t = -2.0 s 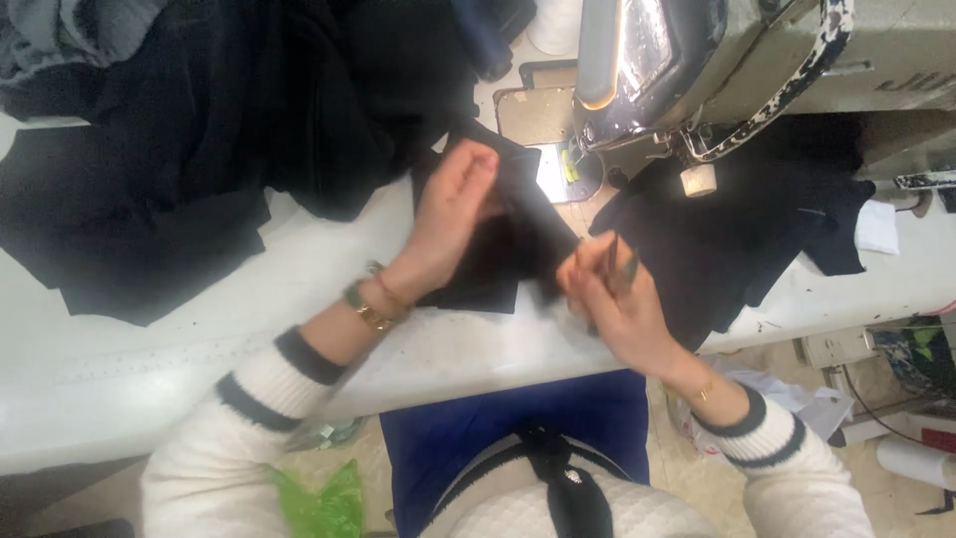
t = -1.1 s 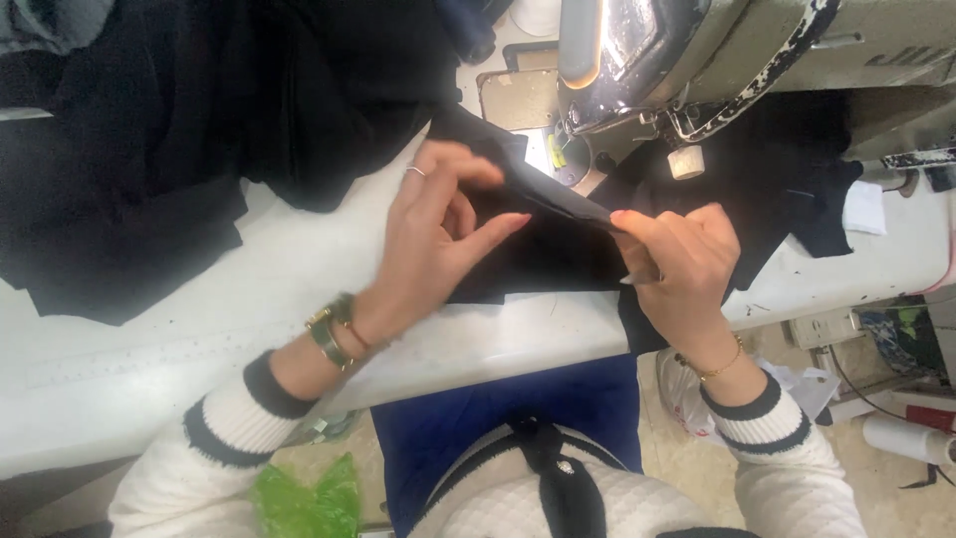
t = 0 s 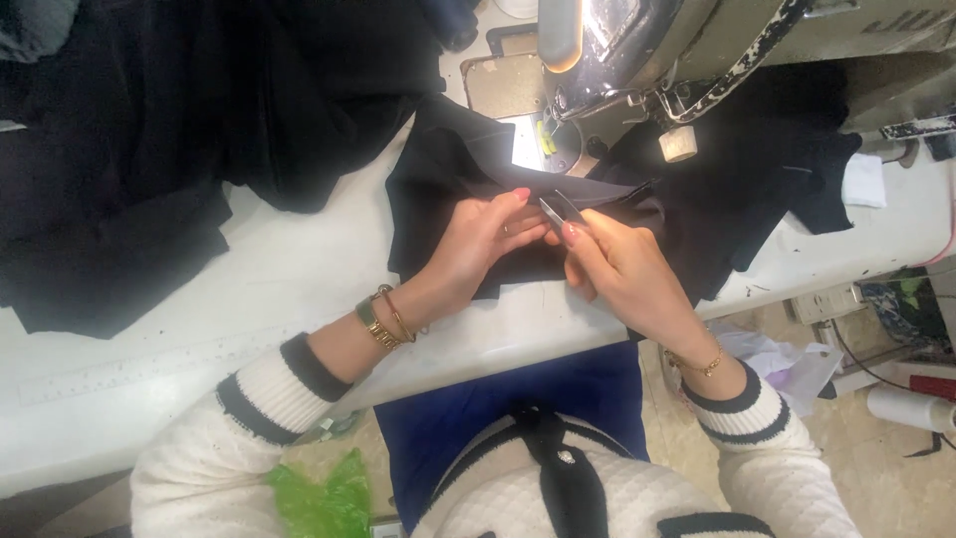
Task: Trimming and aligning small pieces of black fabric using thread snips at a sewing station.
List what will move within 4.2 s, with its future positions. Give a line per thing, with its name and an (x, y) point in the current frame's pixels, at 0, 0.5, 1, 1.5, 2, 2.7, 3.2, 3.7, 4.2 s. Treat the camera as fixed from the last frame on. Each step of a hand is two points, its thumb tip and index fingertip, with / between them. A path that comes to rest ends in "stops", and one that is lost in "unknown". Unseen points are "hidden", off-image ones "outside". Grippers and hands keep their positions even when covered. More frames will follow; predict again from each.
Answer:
thread snips: (562, 217) (567, 216) (603, 226) (617, 240) (601, 233) (623, 208) (589, 260) (629, 264) (584, 218)
left hand: (537, 183)/(553, 196) (540, 183)/(563, 199) (549, 205)/(566, 204) (543, 198)/(559, 198) (540, 211)/(550, 207) (543, 206)/(568, 218) (543, 200)/(563, 232) (578, 245)/(582, 240) (539, 194)/(557, 202)
right hand: (563, 223)/(568, 269) (571, 222)/(572, 265) (565, 213)/(580, 192) (578, 206)/(581, 208) (558, 216)/(563, 218) (584, 207)/(582, 218) (564, 246)/(579, 211) (609, 235)/(606, 230) (585, 233)/(589, 197)

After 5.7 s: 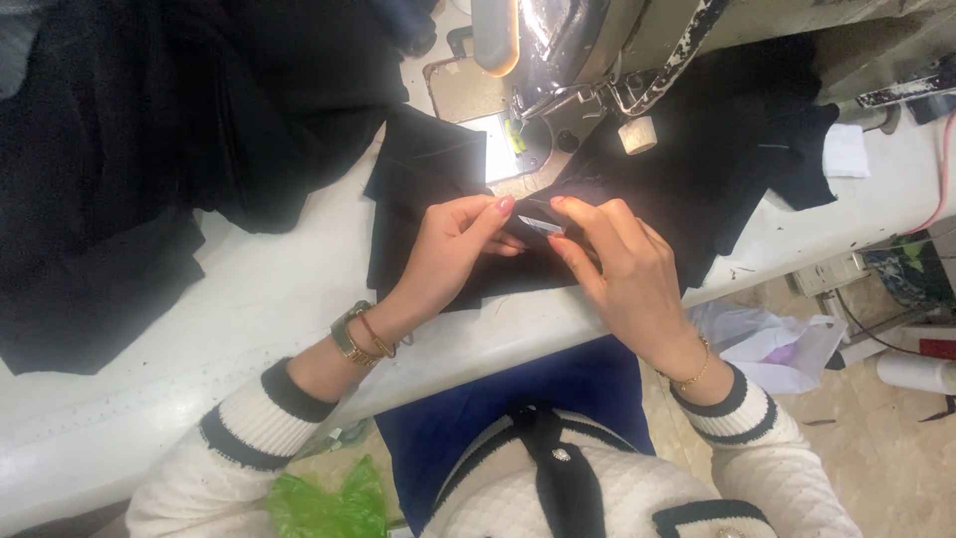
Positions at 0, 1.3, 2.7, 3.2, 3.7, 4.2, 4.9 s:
small black fabric piece: (456, 187) (431, 205) (504, 257) (466, 215) (467, 198) (456, 197) (460, 204)
thread snips: (550, 226) (570, 269) (633, 246) (611, 303) (576, 229) (538, 220) (547, 240)
left hand: (510, 202)/(531, 209) (519, 225)/(532, 234) (467, 215)/(468, 205) (519, 231)/(539, 241) (490, 201)/(506, 196) (495, 204)/(506, 204) (509, 215)/(538, 216)
right hand: (555, 240)/(557, 205) (543, 241)/(542, 252) (586, 220)/(585, 217) (582, 254)/(579, 272) (560, 241)/(575, 179) (534, 241)/(531, 194) (514, 222)/(519, 213)

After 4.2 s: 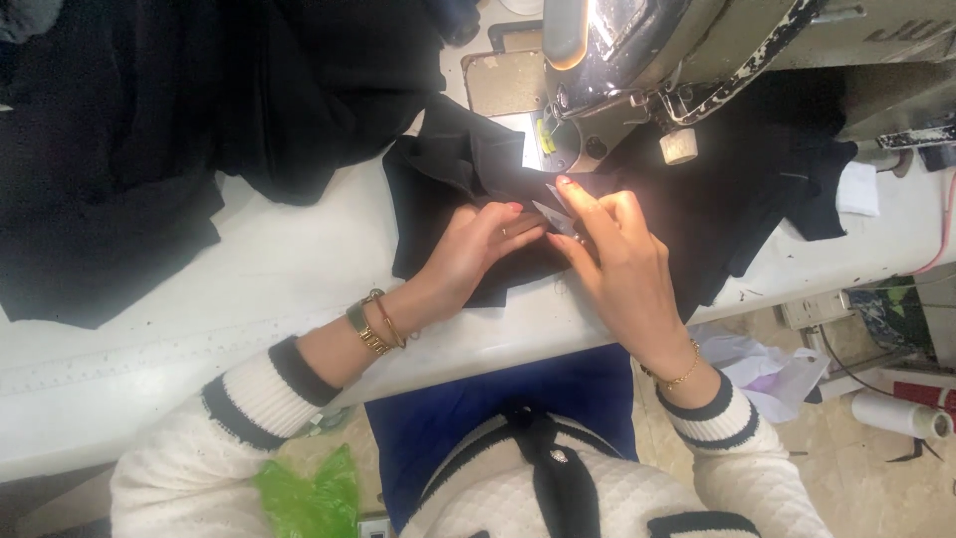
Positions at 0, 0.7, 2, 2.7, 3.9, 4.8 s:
small black fabric piece: (485, 187) (490, 194) (482, 189) (481, 194) (481, 190) (540, 247)
thread snips: (565, 218) (573, 238) (587, 257) (592, 249) (604, 255) (637, 230)
left hand: (526, 197)/(532, 200) (540, 209)/(562, 215) (545, 212)/(557, 219) (542, 214)/(548, 222) (555, 273)/(529, 243) (540, 219)/(549, 217)
right hand: (558, 238)/(562, 191) (542, 217)/(549, 208) (567, 221)/(561, 226) (568, 217)/(564, 229) (569, 229)/(577, 230) (594, 213)/(605, 203)

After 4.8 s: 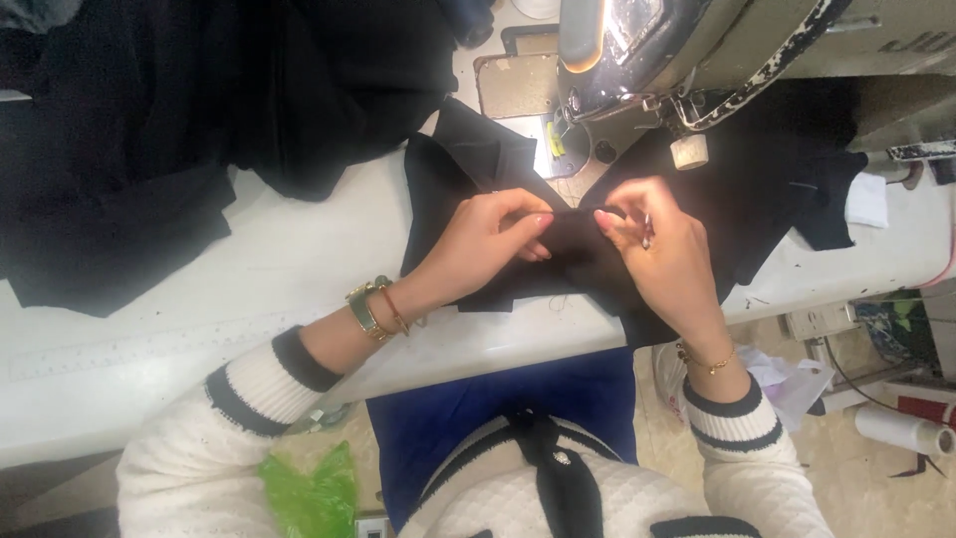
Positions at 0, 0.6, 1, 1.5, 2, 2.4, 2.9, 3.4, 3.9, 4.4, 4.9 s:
small black fabric piece: (545, 247) (523, 250) (523, 254) (521, 255) (525, 258) (522, 258) (522, 233) (518, 237) (516, 237) (502, 237) (504, 252)
thread snips: (642, 232) (591, 234) (588, 226) (589, 232) (616, 238) (593, 244) (715, 228) (652, 245) (608, 264) (656, 264) (738, 234)
left hand: (546, 218)/(554, 217) (542, 202)/(554, 206) (541, 205)/(554, 208) (543, 204)/(555, 208) (541, 206)/(554, 209) (542, 209)/(556, 214) (574, 244)/(575, 222) (558, 237)/(561, 240) (557, 233)/(563, 241) (586, 296)/(592, 298) (529, 208)/(539, 211)
right hand: (600, 214)/(611, 204) (578, 243)/(585, 211) (575, 240)/(588, 206) (576, 244)/(585, 211) (570, 235)/(590, 203) (574, 222)/(578, 221) (687, 203)/(669, 215) (632, 208)/(627, 218) (571, 242)/(579, 248) (577, 275)/(615, 305) (690, 196)/(692, 213)

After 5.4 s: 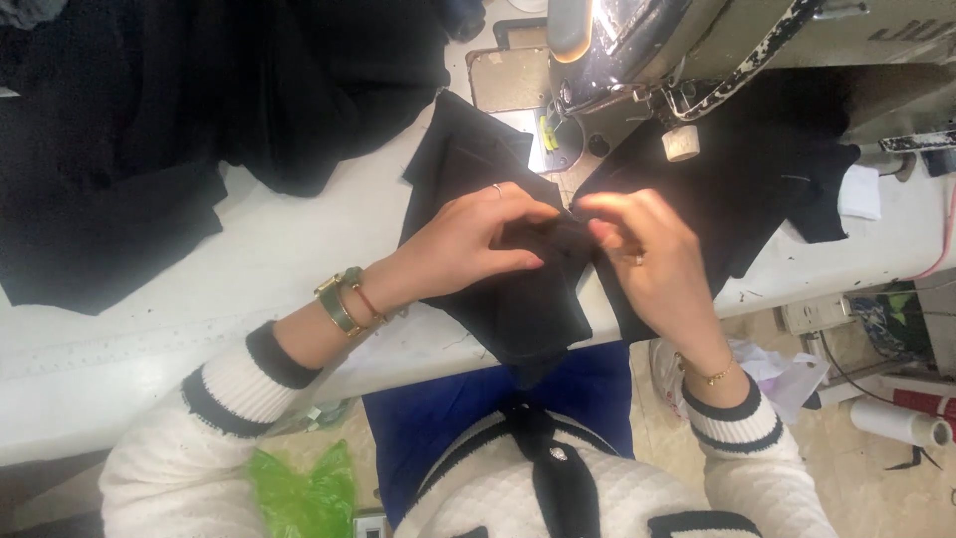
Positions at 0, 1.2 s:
thread snips: (630, 247) (611, 253)
left hand: (539, 263)/(551, 219) (542, 245)/(528, 209)
right hand: (591, 226)/(582, 207) (557, 240)/(556, 235)

